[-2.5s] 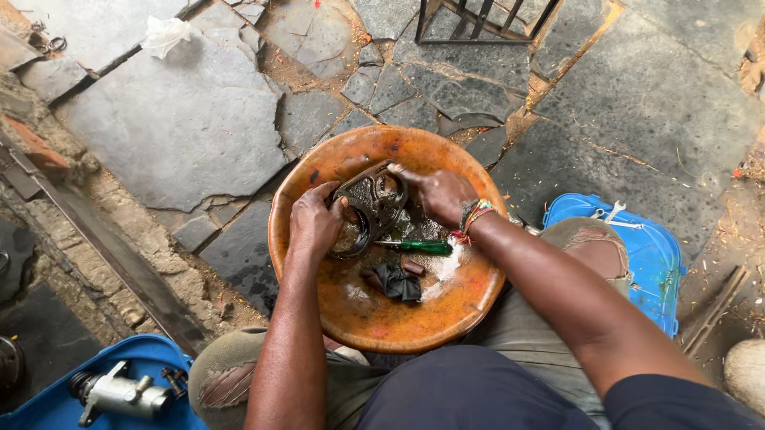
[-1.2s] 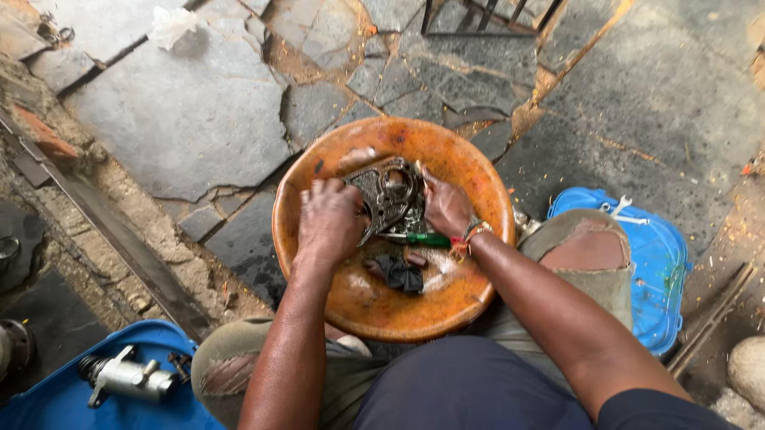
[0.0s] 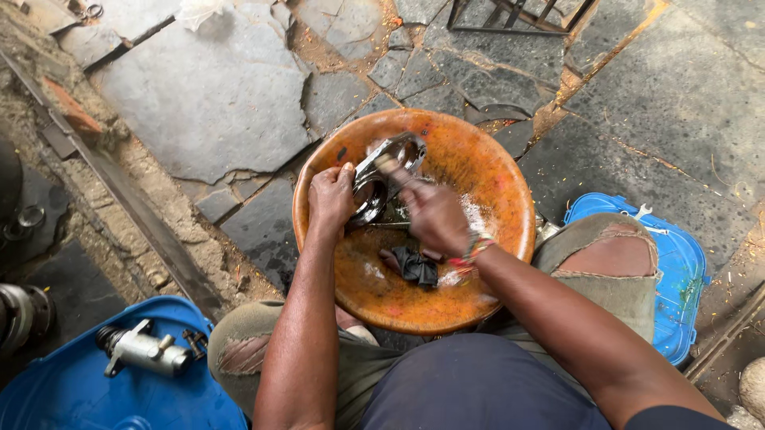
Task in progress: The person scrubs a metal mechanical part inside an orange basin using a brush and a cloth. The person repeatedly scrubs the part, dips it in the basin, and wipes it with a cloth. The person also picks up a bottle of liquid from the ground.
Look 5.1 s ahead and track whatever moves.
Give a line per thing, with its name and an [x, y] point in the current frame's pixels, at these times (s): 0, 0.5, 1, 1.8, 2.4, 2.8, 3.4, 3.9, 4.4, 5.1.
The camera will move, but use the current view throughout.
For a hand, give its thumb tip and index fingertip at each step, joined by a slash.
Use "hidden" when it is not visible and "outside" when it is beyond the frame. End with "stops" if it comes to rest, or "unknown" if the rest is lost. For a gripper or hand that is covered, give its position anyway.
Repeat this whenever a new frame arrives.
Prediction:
dark metal plate with two round bores: [380, 176] [383, 184] [387, 183] [387, 178] [385, 182] [389, 177] [386, 181] [399, 174] [402, 180] [403, 181]
pale toothbrush: [392, 170] [401, 165] [423, 150] [409, 181] [402, 199] [407, 192] [400, 199] [427, 169] [432, 226] [443, 226]
left hand: [352, 163]/[361, 178] [348, 166]/[348, 180] [361, 168]/[350, 185] [360, 165]/[351, 173] [358, 165]/[348, 166] [369, 170]/[350, 160] [362, 173]/[346, 165] [396, 189]/[375, 174] stops
right hand: [410, 203]/[401, 192] [417, 188]/[394, 161] [423, 167]/[412, 137] [415, 210]/[404, 186] [419, 217]/[405, 190] [427, 216]/[413, 186] [421, 224]/[402, 191] [448, 188]/[428, 169] [415, 200]/[405, 192] [431, 212]/[418, 194]

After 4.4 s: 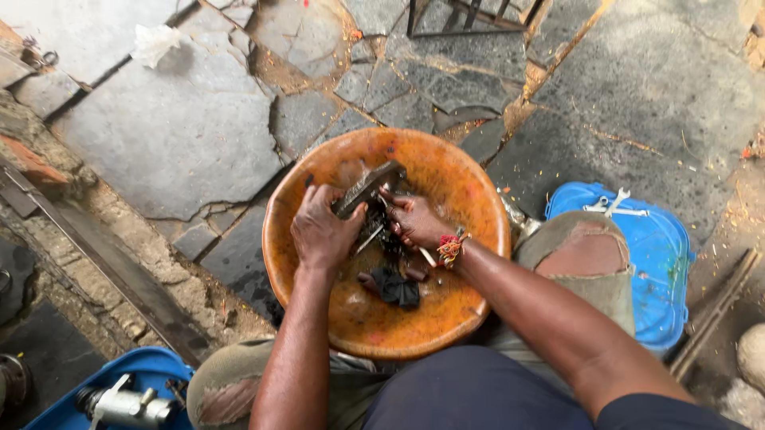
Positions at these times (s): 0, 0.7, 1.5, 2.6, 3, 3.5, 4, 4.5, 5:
pale toothbrush: [409, 232] [420, 230] [406, 189] [398, 196] [401, 185] [382, 223] [376, 210] [376, 214] [407, 192]
left hand: [363, 205]/[340, 192] [368, 205]/[345, 194] [366, 200]/[343, 189] [357, 199]/[333, 189] [351, 190]/[329, 182] [346, 188]/[332, 179] [337, 195]/[335, 189] [329, 194]/[337, 187] [341, 198]/[337, 191]
right hand: [389, 208]/[378, 201] [406, 219]/[391, 201] [425, 191]/[404, 189] [408, 210]/[395, 193] [408, 201]/[405, 188] [399, 237]/[380, 216] [388, 231]/[382, 206] [399, 228]/[383, 203] [424, 205]/[409, 193]

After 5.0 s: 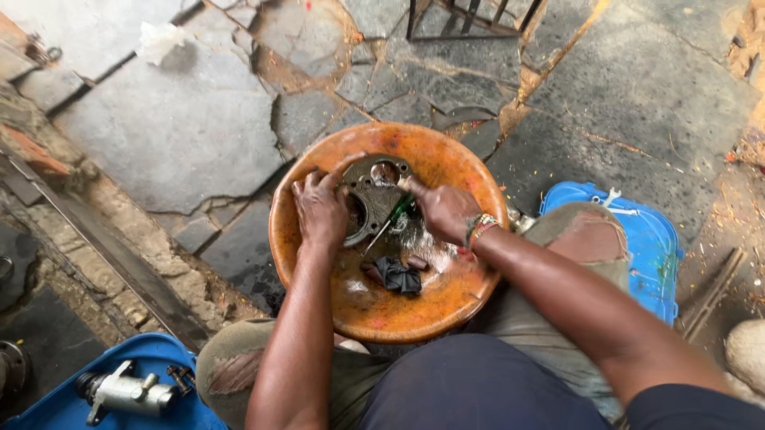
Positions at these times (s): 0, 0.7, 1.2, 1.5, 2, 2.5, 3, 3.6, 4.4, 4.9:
pale toothbrush: [408, 185] [388, 205] [392, 165] [395, 168] [353, 193] [361, 161] [380, 190] [362, 191] [357, 193] [376, 192]
left hand: [344, 188]/[340, 180] [374, 223]/[361, 221] [351, 193]/[344, 211] [348, 196]/[341, 212] [342, 192]/[338, 207] [327, 189]/[332, 202] [325, 193]/[328, 202] [325, 190]/[326, 203] [330, 187]/[329, 187] [330, 187]/[325, 187]
right hand: [424, 197]/[409, 186] [398, 219]/[386, 196] [404, 183]/[386, 162] [405, 186]/[405, 193] [371, 214]/[365, 206] [376, 183]/[368, 164] [384, 202]/[375, 181] [380, 215]/[360, 186] [367, 199]/[352, 181] [384, 207]/[363, 189]

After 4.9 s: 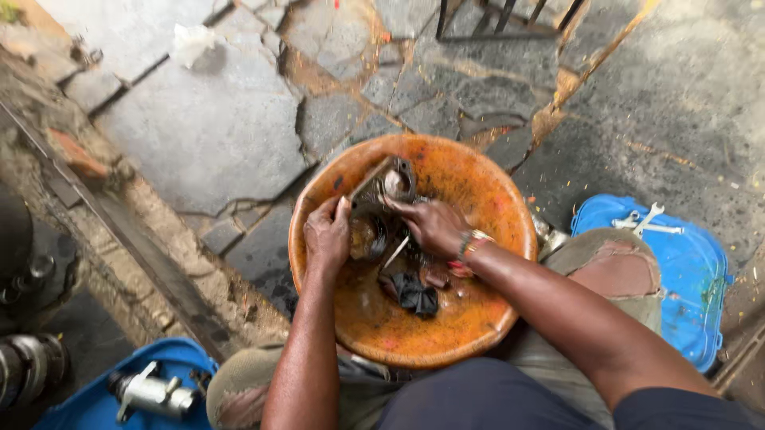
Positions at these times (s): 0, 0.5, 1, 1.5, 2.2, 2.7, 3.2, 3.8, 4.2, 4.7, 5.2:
pale toothbrush: [393, 203] [393, 201] [377, 232] [364, 258] [379, 267] [408, 216] [423, 208] [401, 239] [416, 257] [407, 239] [455, 225]
left hand: [346, 199]/[342, 198] [353, 198]/[350, 199] [356, 197]/[353, 195] [364, 199]/[352, 192] [365, 207]/[353, 207] [366, 205]/[345, 193] [369, 205]/[346, 192] [358, 197]/[345, 183] [358, 200]/[347, 184] [358, 202]/[352, 198] [358, 203]/[346, 187]
right hand: [401, 219]/[380, 201] [416, 218]/[393, 202] [404, 257]/[378, 241] [393, 259]/[398, 259] [418, 273]/[394, 256] [436, 222]/[413, 207] [445, 218]/[434, 211] [418, 250]/[406, 236] [427, 248]/[418, 234] [430, 240]/[418, 227] [473, 228]/[462, 200]

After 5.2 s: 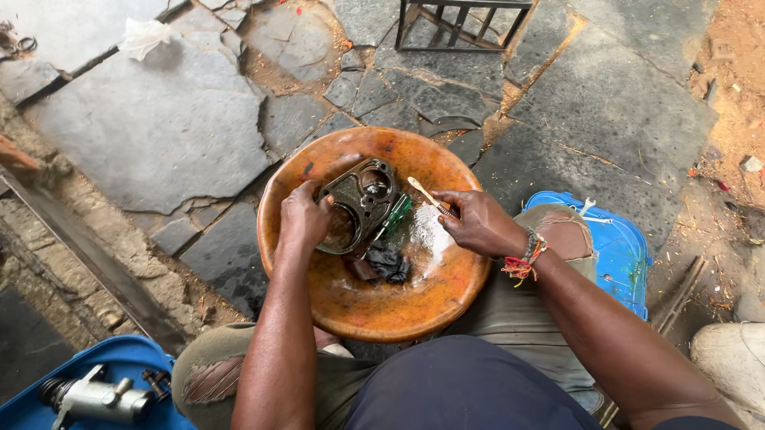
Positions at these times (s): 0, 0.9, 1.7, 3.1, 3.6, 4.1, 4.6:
pale toothbrush: [433, 201] [415, 243] [415, 243] [378, 180] [377, 186] [354, 215] [352, 206]
black cloth rag: [387, 263] hidden [391, 218] [395, 278] stops
left hand: [330, 197]/[318, 181] [307, 209]/[301, 196] [356, 236]/[329, 222] [366, 208]/[355, 202] [354, 206]/[352, 208] [333, 184]/[351, 199] [339, 183]/[348, 201]
right hand: [442, 217]/[431, 193] [393, 280]/[377, 264] [420, 205]/[413, 193] [417, 199]/[404, 177] [418, 212]/[398, 194] [413, 233]/[388, 214] [415, 229]/[388, 197]

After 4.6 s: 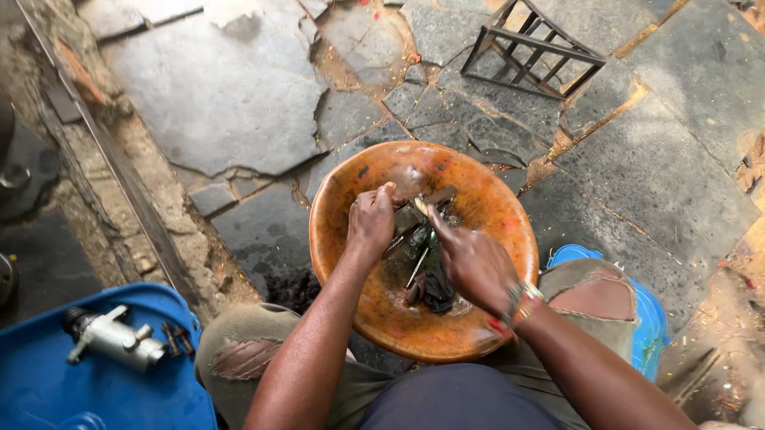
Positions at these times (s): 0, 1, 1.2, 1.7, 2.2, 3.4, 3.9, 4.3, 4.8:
dark metal plate with two round bores: [410, 215] [410, 214] [410, 210] [404, 208] [408, 202] [413, 186] [400, 181] [406, 181] [401, 192]
pale toothbrush: [424, 209] [403, 225] [387, 240] [389, 216] [449, 228] [395, 218] [378, 234] [389, 194] [390, 164]
left hand: [386, 183]/[386, 203] [381, 174]/[395, 201] [376, 169]/[395, 195] [358, 158]/[378, 167] [356, 141]/[392, 161] [388, 149]/[413, 144] [363, 133]/[404, 129] [367, 136]/[414, 131] [367, 136]/[414, 132]
right hand: [452, 247]/[432, 209] [423, 259]/[398, 216] [417, 264]/[389, 232] [406, 247]/[387, 211] [443, 252]/[442, 223] [447, 243]/[409, 203] [430, 239]/[394, 211] [437, 224]/[402, 188] [433, 199]/[408, 164]

